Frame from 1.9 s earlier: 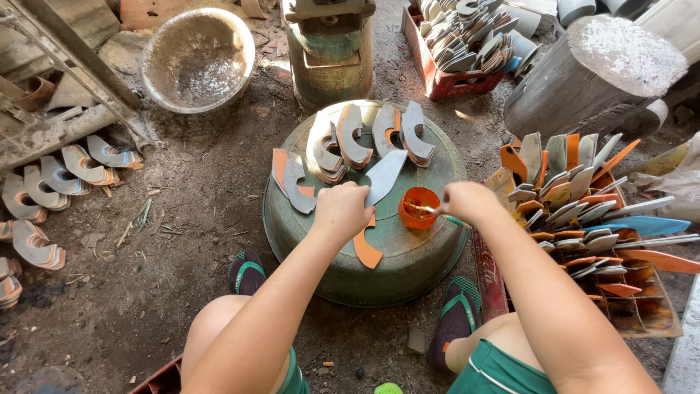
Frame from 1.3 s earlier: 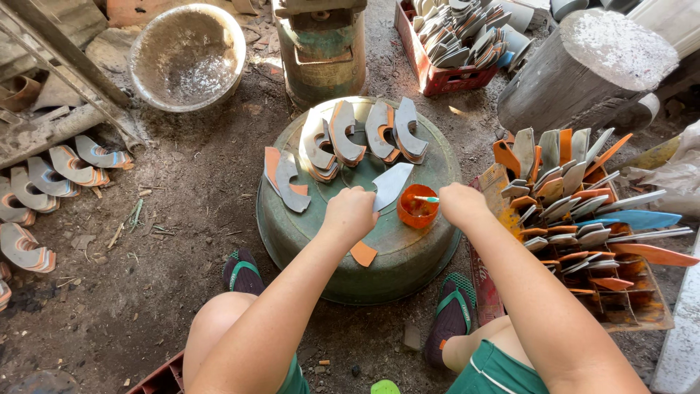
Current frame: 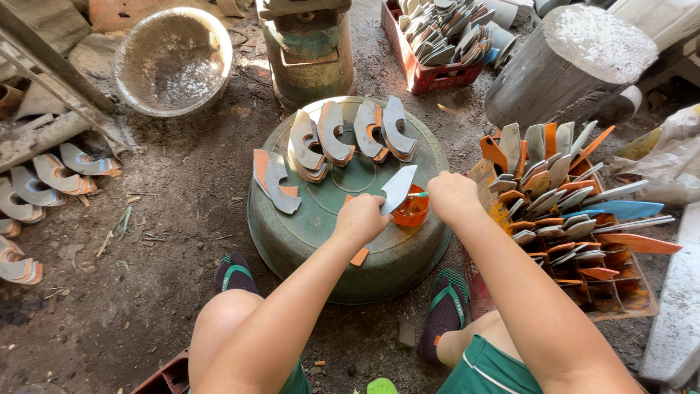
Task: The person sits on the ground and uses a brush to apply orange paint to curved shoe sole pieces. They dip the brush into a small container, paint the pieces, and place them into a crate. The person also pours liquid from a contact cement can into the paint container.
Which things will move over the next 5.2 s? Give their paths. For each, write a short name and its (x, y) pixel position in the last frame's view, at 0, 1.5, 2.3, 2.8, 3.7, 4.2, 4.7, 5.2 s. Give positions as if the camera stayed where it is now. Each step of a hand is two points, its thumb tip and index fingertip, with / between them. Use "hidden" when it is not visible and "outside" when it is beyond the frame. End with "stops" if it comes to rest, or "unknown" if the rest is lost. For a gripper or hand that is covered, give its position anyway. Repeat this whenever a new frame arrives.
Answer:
grey curved sole piece: (397, 188) (375, 166) (382, 171) (389, 173) (390, 177) (392, 172) (399, 178) (402, 181)
green and white toothbrush: (420, 195) (482, 184) (440, 185) (433, 182) (417, 185) (417, 183) (431, 178) (423, 183)
left hand: (388, 218)/(381, 210) (363, 197)/(357, 184) (365, 203)/(361, 191) (374, 204)/(372, 189) (372, 208)/(371, 193) (377, 202)/(375, 189) (379, 207)/(381, 191) (374, 206)/(381, 192)
right hand: (440, 195)/(439, 194) (509, 203)/(494, 199) (463, 209)/(465, 200) (453, 204)/(451, 194) (445, 201)/(442, 192) (443, 197)/(440, 188) (461, 191)/(456, 183) (452, 193)/(449, 184)

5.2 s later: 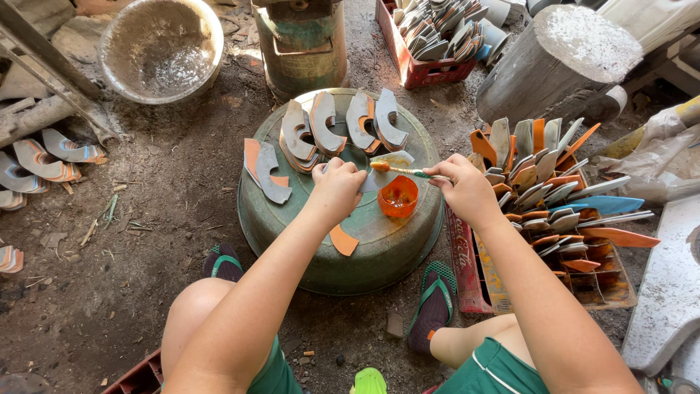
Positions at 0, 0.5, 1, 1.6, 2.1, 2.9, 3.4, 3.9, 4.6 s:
grey curved sole piece: (384, 169) (379, 160) (368, 161) (366, 157) (379, 153) (377, 159) (377, 162) (361, 149) (389, 142)
green and white toothbrush: (405, 171) (429, 153) (415, 159) (396, 165) (422, 148) (397, 170) (401, 164) (380, 179) (412, 135)
left hand: (357, 194)/(364, 180) (354, 190)/(357, 175) (350, 189)/(348, 162) (353, 186)/(344, 160) (362, 185)/(357, 161) (359, 188)/(352, 161) (358, 191)/(351, 166) (350, 181)/(337, 156) (379, 178)/(362, 147)
right hand: (433, 180)/(429, 171) (444, 170)/(444, 161) (439, 176)/(435, 168) (423, 182)/(418, 174) (440, 171)/(437, 163) (428, 182)/(421, 171) (433, 176)/(426, 165) (409, 191)/(402, 181) (382, 166)/(386, 173)

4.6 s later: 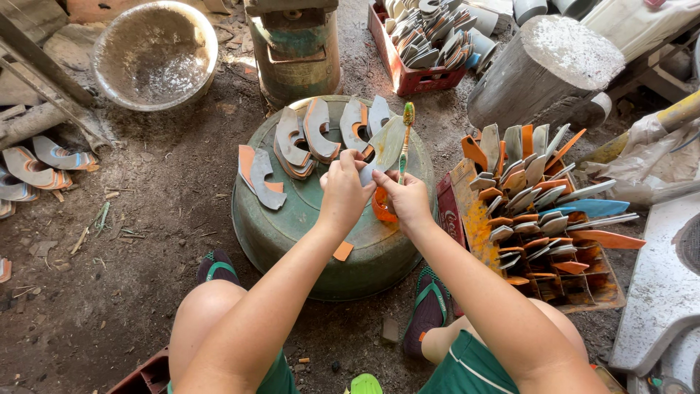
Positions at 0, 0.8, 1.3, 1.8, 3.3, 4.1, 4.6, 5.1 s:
grey curved sole piece: (384, 149) (369, 155) (361, 173) (351, 165) (347, 193) (366, 192) (360, 189) (355, 188)
green and white toothbrush: (406, 142) (412, 134) (386, 159) (381, 161) (415, 189) (412, 183) (393, 186) (412, 178)
left hand: (374, 184)/(358, 154) (352, 205)/(346, 184) (339, 210)/(340, 182) (332, 205)/(331, 185) (325, 207)/(352, 202) (345, 209)/(371, 204) (340, 209)/(366, 201) (327, 206)/(358, 202)
right hand: (377, 172)/(381, 179) (407, 160)/(408, 165) (414, 175)/(399, 164) (416, 181)/(396, 168) (437, 191)/(435, 192) (432, 201)/(426, 188) (420, 205)/(409, 194) (437, 196)/(426, 185)

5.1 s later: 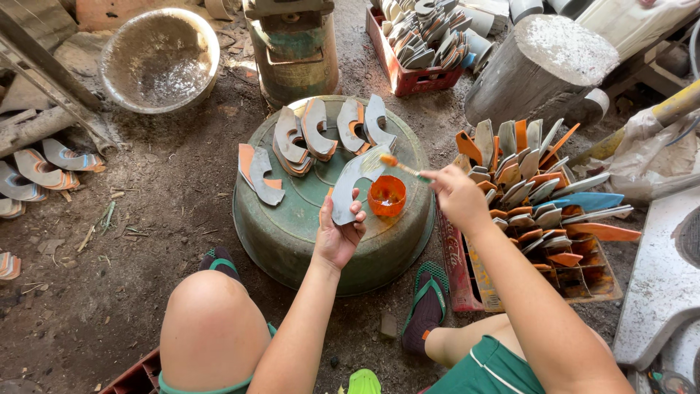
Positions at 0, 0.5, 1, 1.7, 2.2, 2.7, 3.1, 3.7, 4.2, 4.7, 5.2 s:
grey curved sole piece: (352, 180) (357, 181) (351, 181) (350, 182) (342, 179) (341, 177) (345, 177) (353, 182) (351, 181) (337, 175) (336, 173)
green and white toothbrush: (407, 169) (422, 161) (396, 172) (369, 190) (395, 163) (389, 168) (401, 161) (375, 178) (364, 195) (382, 175) (389, 166)
left hand: (326, 196)/(356, 193) (324, 196)/(358, 195) (331, 197)/(357, 194) (326, 197)/(351, 194) (319, 197)/(347, 193) (320, 198)/(347, 192) (326, 196)/(351, 191) (329, 199)/(357, 197) (323, 199)/(351, 198) (311, 197)/(342, 191) (311, 195)/(341, 188)
right hand: (431, 186)/(421, 176) (453, 172)/(436, 163) (418, 186)/(409, 175) (399, 199)/(387, 189) (422, 182)/(412, 171) (416, 184)/(406, 172) (421, 179)/(413, 165) (402, 193)/(390, 183) (402, 204)/(381, 193) (412, 190)/(399, 179) (413, 184)/(402, 173)

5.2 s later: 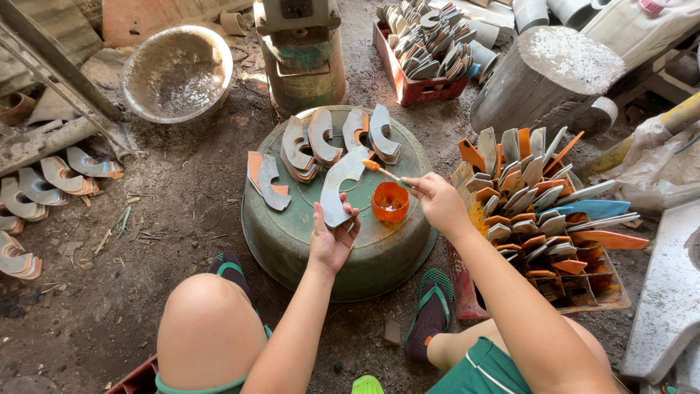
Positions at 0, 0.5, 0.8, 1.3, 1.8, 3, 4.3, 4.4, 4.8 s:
grey curved sole piece: (338, 182) (331, 159) (344, 153) (366, 137) (369, 135) (384, 194) (354, 170) (357, 170) (375, 178)
green and white toothbrush: (389, 175) (414, 134) (419, 156) (400, 127) (404, 127) (389, 156) (415, 200) (415, 199) (405, 202)
left hand: (314, 203)/(343, 196) (309, 170)/(337, 169) (346, 181)/(355, 169) (374, 191)/(374, 160) (375, 196)/(367, 158) (349, 192)/(361, 169) (350, 204)/(329, 185) (353, 204)/(331, 187) (375, 208)/(355, 200)
right hand: (413, 193)/(403, 182) (433, 161)/(429, 145) (389, 172)/(418, 145) (373, 171)/(372, 157) (373, 167)/(367, 158) (397, 188)/(390, 192) (422, 199)/(429, 200) (421, 199)/(428, 201) (420, 198)/(420, 200)

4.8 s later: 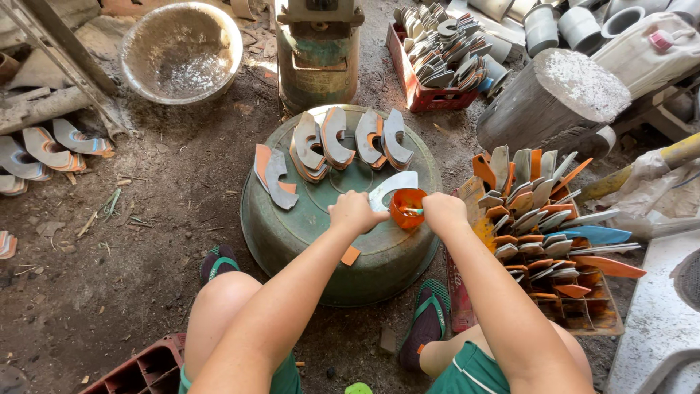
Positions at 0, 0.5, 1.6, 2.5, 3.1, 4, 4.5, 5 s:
grey curved sole piece: (390, 185) (388, 176) (385, 160) (378, 153) (374, 146) (370, 166) (369, 169) (378, 164)
green and white toothbrush: (415, 211) (425, 200) (406, 170) (391, 169) (398, 171) (435, 187) (424, 198) (449, 186)
left hand: (388, 216)/(366, 206) (385, 208)/(364, 194) (377, 198)/(357, 168) (371, 193)/(350, 155) (366, 184)/(340, 152) (355, 198)/(342, 170) (353, 203)/(338, 178) (364, 198)/(347, 166)
right hand: (431, 208)/(431, 210) (436, 207)/(440, 205) (421, 196)/(419, 186) (409, 191)/(408, 180) (410, 190)/(411, 179) (460, 187)/(453, 186) (447, 198)/(446, 199) (472, 202)/(468, 194)

